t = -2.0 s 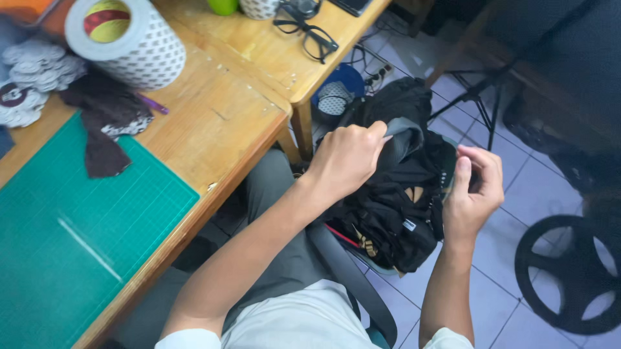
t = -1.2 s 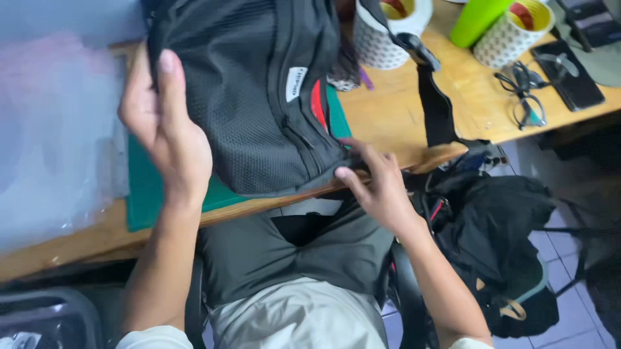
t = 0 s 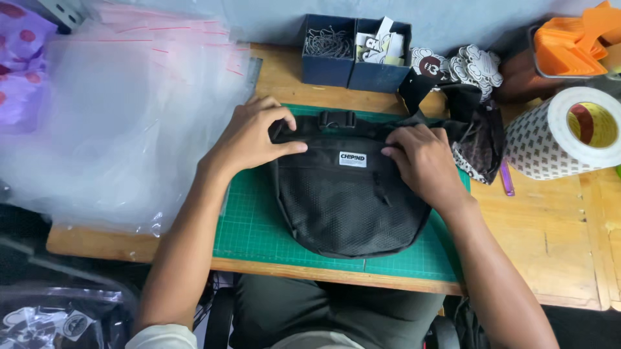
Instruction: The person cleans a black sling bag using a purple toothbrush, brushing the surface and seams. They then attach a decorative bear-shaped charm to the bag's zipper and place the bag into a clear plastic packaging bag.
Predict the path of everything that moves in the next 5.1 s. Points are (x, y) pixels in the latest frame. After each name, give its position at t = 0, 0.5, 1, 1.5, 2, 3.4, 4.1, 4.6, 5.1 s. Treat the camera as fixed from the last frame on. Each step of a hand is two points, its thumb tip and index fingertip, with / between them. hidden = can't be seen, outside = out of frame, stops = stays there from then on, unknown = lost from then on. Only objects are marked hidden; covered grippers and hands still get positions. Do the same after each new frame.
purple toothbrush: (506, 176) (506, 176) (510, 177) (485, 179) (525, 116) (324, 136) (331, 121) (316, 107) (318, 124)
left hand: (299, 149)/(291, 130) (288, 138)/(295, 128) (296, 132)/(288, 113) (298, 126)/(282, 118) (288, 116)/(276, 118) (279, 134)/(296, 120) (282, 134)/(294, 115) (278, 129)/(289, 106) (275, 137)/(284, 106)
right hand: (385, 153)/(388, 145) (389, 142)/(397, 131) (517, 167)/(504, 174) (494, 161)/(495, 153) (547, 152)/(537, 129) (346, 142)/(345, 140) (352, 123)/(353, 120) (336, 102)/(339, 101) (332, 124)/(337, 120)

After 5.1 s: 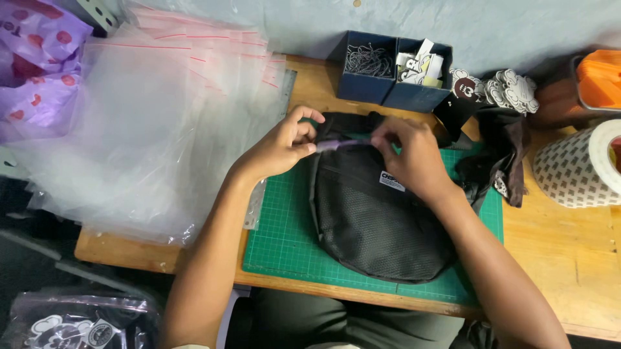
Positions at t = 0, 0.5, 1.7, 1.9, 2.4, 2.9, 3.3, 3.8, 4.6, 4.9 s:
black sling bag: (383, 211) (383, 211) (389, 215) (391, 218) (396, 216) (396, 215) (385, 214) stops
purple toothbrush: (359, 142) (384, 141) (392, 161) (378, 169) (429, 153) (421, 182) (420, 194) (453, 197) (437, 212) (477, 210)
left hand: (311, 151)/(321, 121) (315, 157)/(323, 146) (320, 157)/(326, 144) (331, 163)/(335, 154) (331, 163)/(337, 151) (327, 158)/(335, 149) (315, 157)/(324, 153) (348, 193)/(354, 174) (362, 205)/(374, 175) (362, 208)/(379, 174)
right hand: (369, 141)/(375, 138) (402, 147)/(402, 148) (413, 165)/(414, 163) (397, 177)/(395, 172) (452, 159)/(451, 158) (442, 181)/(442, 189) (444, 207)/(433, 191) (476, 219)/(479, 214) (453, 224)/(455, 219) (492, 225)/(499, 223)

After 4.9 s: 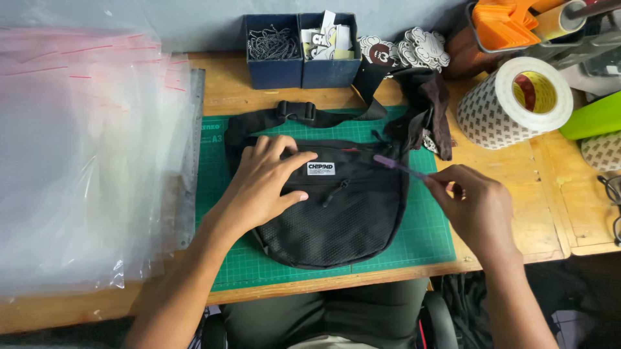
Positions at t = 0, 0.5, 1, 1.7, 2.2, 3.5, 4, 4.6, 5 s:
black sling bag: (324, 199) (327, 197) (324, 199) (327, 199) (325, 199) (326, 196) (321, 192) (308, 184) (311, 182)
purple toothbrush: (412, 173) (428, 164) (425, 159) (434, 155) (426, 168) (402, 142) (269, 143) (345, 91) (395, 114)
left hand: (302, 198)/(311, 159) (345, 213)/(362, 169) (347, 214)/(359, 168) (347, 213)/(357, 159) (342, 211)/(361, 166) (316, 155)/(322, 133) (240, 134)/(230, 136) (231, 120)/(224, 91) (377, 232)/(359, 186)
right hand: (428, 184)/(434, 181) (442, 169)/(451, 169) (438, 158)/(451, 166) (449, 159)/(456, 168) (441, 173)/(443, 171) (418, 150)/(422, 148) (284, 141)/(286, 139) (364, 94)/(365, 104) (397, 126)/(406, 138)

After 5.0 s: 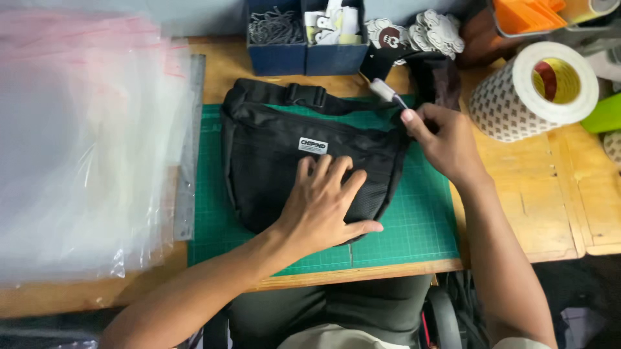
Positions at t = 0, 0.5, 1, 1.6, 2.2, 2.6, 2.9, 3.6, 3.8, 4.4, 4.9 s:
black sling bag: (310, 174) (302, 153) (291, 147) (290, 148) (286, 144) (288, 143) (290, 145) (295, 150) (293, 148) (291, 145) (307, 163)
purple toothbrush: (401, 104) (410, 94) (373, 122) (398, 99) (333, 177) (401, 94) (384, 130) (383, 139) (431, 89) (343, 209) (359, 179)
left hand: (378, 227)/(360, 179) (349, 173)/(341, 178) (303, 150)/(307, 154) (306, 151)/(312, 154) (296, 142)/(304, 139) (293, 143)/(302, 136) (301, 147)/(310, 146) (323, 160)/(318, 168) (316, 153)/(327, 159) (335, 149)/(340, 151) (228, 103)/(212, 93)
right hand: (403, 117)/(411, 129) (422, 104)/(418, 106) (380, 133)/(387, 132) (404, 109)/(410, 114) (337, 182)/(342, 179) (410, 107)/(416, 106) (390, 135)/(398, 129) (388, 138)/(399, 134) (449, 95)/(453, 106) (356, 202)/(360, 201) (366, 180)/(374, 180)

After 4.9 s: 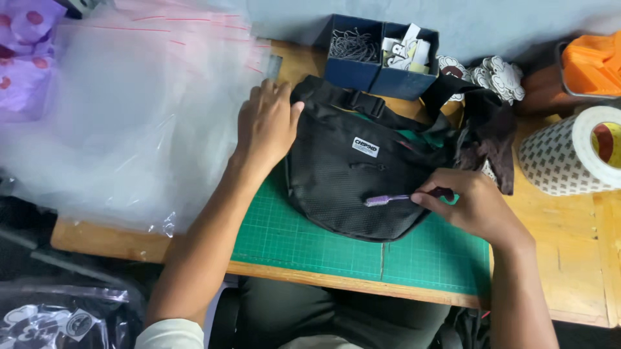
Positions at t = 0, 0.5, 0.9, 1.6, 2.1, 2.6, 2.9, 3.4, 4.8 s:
black sling bag: (359, 173) (356, 181) (379, 204) (385, 204) (383, 205) (385, 206) (387, 208) stops
purple toothbrush: (408, 197) (406, 194) (369, 171) (393, 145) (406, 132) (415, 123) (419, 124) (376, 189) (380, 217)
left hand: (301, 104)/(288, 92) (317, 118)/(315, 108) (361, 135)/(343, 139) (348, 131)/(360, 125) (349, 133)/(367, 123) (351, 139)/(371, 126) (350, 138)/(369, 123) (355, 138)/(345, 138) (365, 145)/(350, 146)
right hand: (415, 199)/(422, 201) (414, 195)/(420, 198) (382, 176)/(388, 167) (398, 154)/(403, 152) (415, 142)/(420, 144) (426, 133)/(432, 138) (429, 136)/(434, 140) (379, 188)/(391, 186) (385, 214)/(395, 211)

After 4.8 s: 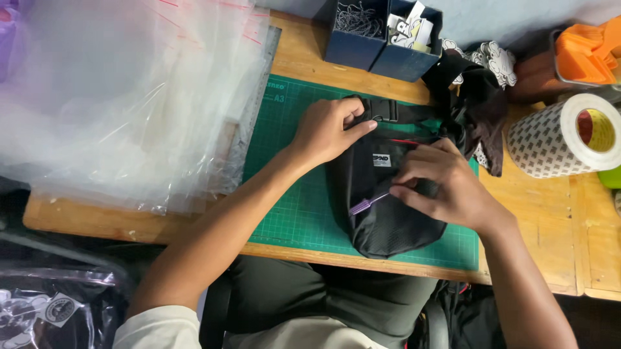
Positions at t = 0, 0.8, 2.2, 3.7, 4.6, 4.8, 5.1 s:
black sling bag: (388, 189) (381, 184) (389, 163) (382, 157) (393, 95) (391, 98) (398, 143)
purple toothbrush: (384, 195) (398, 164) (428, 215) (440, 181) (425, 142) (477, 109) (510, 77)
left hand: (368, 124)/(352, 124) (346, 107)/(363, 100) (354, 189)/(348, 188) (407, 176)/(390, 186) (333, 82)/(354, 71) (304, 71)/(325, 73) (344, 68)/(320, 84)
right hand: (390, 191)/(400, 189) (407, 165)/(415, 165) (435, 218)/(445, 221) (444, 186)/(450, 187) (426, 140)/(423, 123) (466, 123)/(484, 90) (482, 107)/(514, 68)

